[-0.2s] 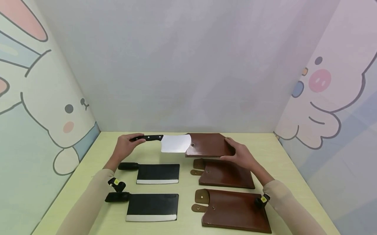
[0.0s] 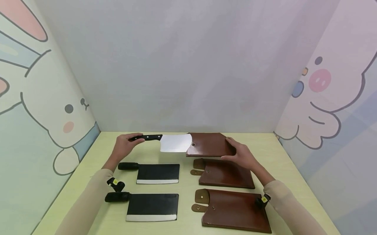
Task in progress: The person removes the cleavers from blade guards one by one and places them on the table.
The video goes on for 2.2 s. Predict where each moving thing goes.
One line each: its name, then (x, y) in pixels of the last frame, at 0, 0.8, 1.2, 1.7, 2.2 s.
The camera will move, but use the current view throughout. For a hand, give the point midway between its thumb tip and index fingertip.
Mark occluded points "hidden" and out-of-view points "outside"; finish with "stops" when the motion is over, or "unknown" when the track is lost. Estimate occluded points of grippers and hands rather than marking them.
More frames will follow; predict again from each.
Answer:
silver cleaver with black riveted handle: (167, 142) (163, 140) (160, 141) (155, 144) (154, 147)
brown leather blade guard: (209, 145) (213, 144) (215, 143) (217, 143) (218, 144)
left hand: (141, 138) (135, 137) (131, 137) (127, 140) (126, 141)
right hand: (224, 149) (228, 148) (231, 147) (234, 147) (235, 147)

